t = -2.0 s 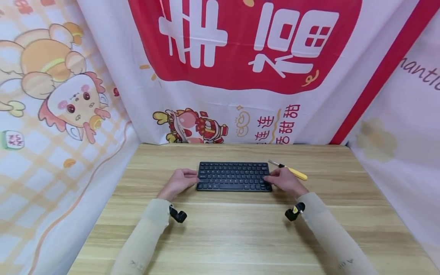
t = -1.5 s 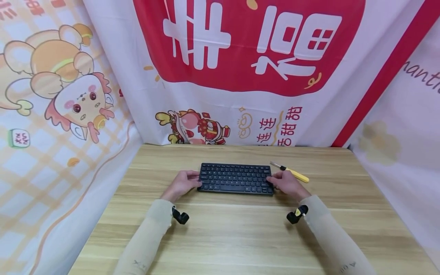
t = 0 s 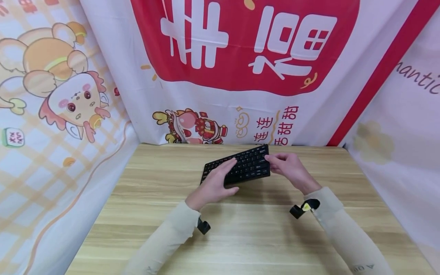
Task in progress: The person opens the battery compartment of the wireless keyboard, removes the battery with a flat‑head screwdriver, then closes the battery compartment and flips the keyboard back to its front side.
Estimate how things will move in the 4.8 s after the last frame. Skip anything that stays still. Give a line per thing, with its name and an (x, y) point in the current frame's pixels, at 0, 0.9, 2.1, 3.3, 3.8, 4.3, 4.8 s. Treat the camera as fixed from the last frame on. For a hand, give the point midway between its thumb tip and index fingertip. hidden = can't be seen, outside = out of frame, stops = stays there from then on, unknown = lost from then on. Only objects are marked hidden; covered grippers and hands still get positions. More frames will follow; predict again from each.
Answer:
black wireless keyboard: (236, 167) (228, 160) (218, 158) (233, 176) (233, 182) stops
small black battery cover: hidden hidden hidden (257, 161) (255, 168) stops
left hand: (234, 174) (232, 159) (198, 148) (193, 174) (194, 182) stops
right hand: (263, 158) (256, 152) (241, 181) (264, 171) (263, 182) stops

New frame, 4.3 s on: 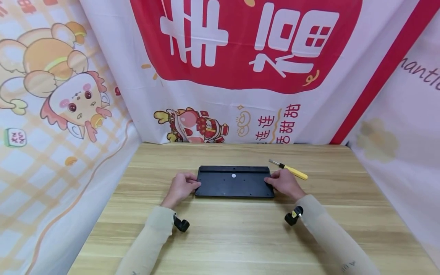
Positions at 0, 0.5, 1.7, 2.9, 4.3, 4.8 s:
left hand: (196, 181) (198, 182) (201, 170) (206, 170) stops
right hand: (263, 182) (263, 182) (264, 172) (254, 172) stops

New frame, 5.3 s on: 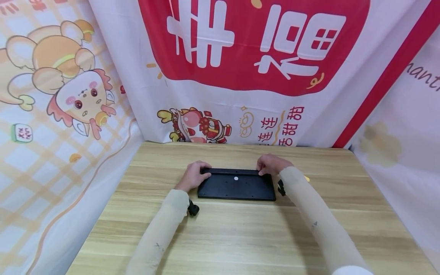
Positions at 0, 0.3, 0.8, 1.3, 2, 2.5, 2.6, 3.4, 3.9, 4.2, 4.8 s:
right hand: (256, 173) (257, 173) (256, 173) (256, 173) (258, 171) (259, 170) (259, 169) (256, 164) (256, 164) (257, 163) (276, 162)

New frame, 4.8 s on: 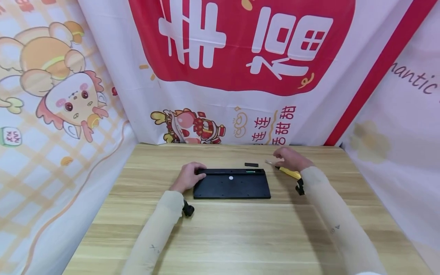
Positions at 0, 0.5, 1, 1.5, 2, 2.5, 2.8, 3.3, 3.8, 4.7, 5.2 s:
yellow-handled screwdriver: (285, 170) (285, 170) (281, 168) (281, 170) (280, 169) (284, 168) (286, 167) (276, 162) (267, 160) (258, 160) (259, 159)
right hand: (270, 161) (285, 170) (284, 174) (284, 173) (286, 171) (286, 166) (284, 164) (277, 163) (271, 163) (262, 158) (262, 158)

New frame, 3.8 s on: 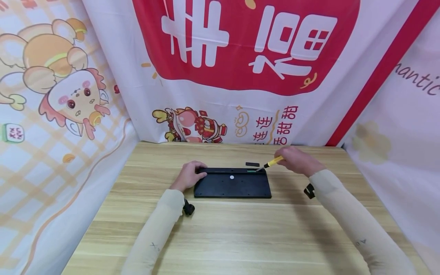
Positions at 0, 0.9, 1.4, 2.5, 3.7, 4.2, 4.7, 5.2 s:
yellow-handled screwdriver: (272, 162) (264, 159) (265, 159) (274, 162) (277, 166) (278, 167) (278, 169) (272, 170)
right hand: (272, 163) (263, 158) (264, 158) (273, 161) (277, 166) (278, 167) (278, 169) (272, 170)

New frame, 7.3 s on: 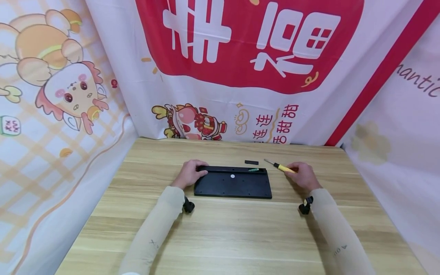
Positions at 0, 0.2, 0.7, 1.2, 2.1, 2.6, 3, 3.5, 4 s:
green battery: (254, 170) (254, 170) (254, 170) (254, 170) (254, 171) (254, 169) (247, 164) (236, 159) (234, 162)
right hand: (282, 170) (281, 170) (268, 165) (254, 170) (253, 171) (253, 169) (246, 163) (235, 160) (234, 162)

